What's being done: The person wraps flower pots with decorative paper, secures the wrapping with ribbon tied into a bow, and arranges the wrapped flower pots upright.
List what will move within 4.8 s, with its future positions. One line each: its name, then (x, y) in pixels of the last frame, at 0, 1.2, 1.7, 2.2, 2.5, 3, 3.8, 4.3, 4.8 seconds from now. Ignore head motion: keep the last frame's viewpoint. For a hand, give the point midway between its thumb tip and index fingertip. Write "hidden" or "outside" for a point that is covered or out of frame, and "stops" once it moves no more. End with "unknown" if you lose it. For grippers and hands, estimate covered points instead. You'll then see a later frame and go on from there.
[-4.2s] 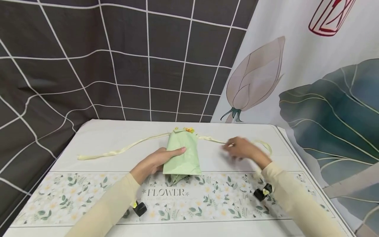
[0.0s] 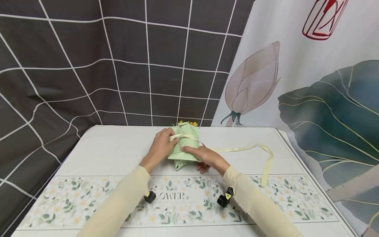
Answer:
pale yellow ribbon: (189, 138) (205, 147) (203, 144) (165, 120) (194, 140) (188, 139) (185, 136) stops
left hand: (179, 139) (191, 141) (195, 144) (197, 144) (196, 144) (183, 136) (172, 139) (164, 144) (164, 147)
right hand: (188, 153) (243, 148) (241, 128) (169, 125) (200, 126) (193, 140) (198, 139) (209, 148) (210, 147)

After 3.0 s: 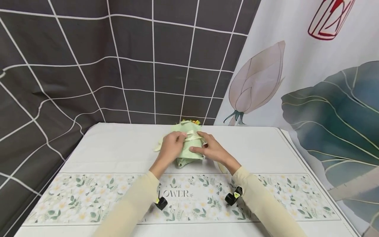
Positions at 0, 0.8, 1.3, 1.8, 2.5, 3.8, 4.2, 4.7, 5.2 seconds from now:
left hand: (187, 134) (176, 138) (168, 143) (168, 146) (194, 136) (194, 133) (192, 132) (195, 133) (195, 134)
right hand: (196, 139) (202, 138) (212, 146) (214, 146) (206, 129) (197, 129) (197, 129) (199, 131) (200, 136)

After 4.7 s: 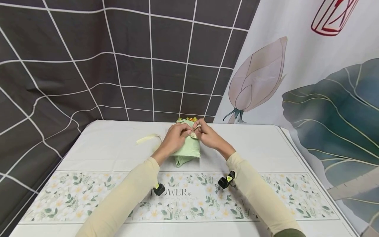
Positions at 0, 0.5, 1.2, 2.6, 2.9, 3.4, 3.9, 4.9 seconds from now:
pale yellow ribbon: (193, 133) (194, 135) (194, 134) (186, 137) (186, 137) (186, 135) (186, 134) (192, 135)
left hand: (194, 131) (194, 133) (192, 132) (158, 142) (161, 141) (177, 138) (185, 127) (193, 126)
right hand: (197, 130) (198, 134) (207, 133) (228, 149) (228, 148) (204, 133) (191, 137) (202, 136)

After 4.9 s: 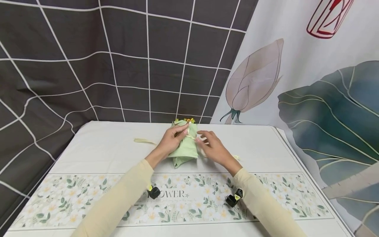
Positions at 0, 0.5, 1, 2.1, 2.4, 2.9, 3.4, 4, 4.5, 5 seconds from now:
pale yellow ribbon: (189, 136) (194, 139) (179, 123) (181, 133) (179, 136) (185, 141) (186, 141) (188, 132) (183, 129) (184, 134)
left hand: (191, 127) (192, 130) (191, 134) (172, 130) (170, 142) (189, 133) (190, 135) (188, 134) stops
right hand: (199, 136) (221, 149) (181, 112) (190, 130) (190, 129) (187, 129) (188, 146) (196, 127) (187, 130) (189, 134)

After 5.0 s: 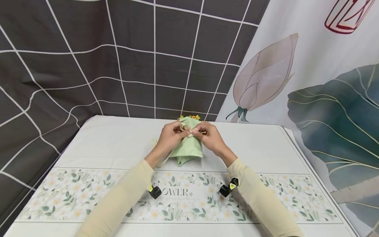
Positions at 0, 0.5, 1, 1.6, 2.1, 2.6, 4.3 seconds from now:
right hand: (195, 132) (196, 125) (194, 133) (198, 125) (194, 129) (199, 122) (201, 129)

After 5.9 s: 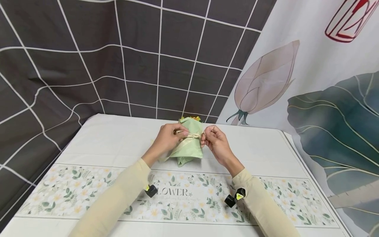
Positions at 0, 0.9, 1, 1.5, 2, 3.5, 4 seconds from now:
pale yellow ribbon: (193, 136) (193, 137) (193, 137) (197, 135) (200, 132) (196, 133) (197, 136)
right hand: (208, 132) (211, 136) (210, 137) (210, 129) (210, 128) (209, 123) (213, 126)

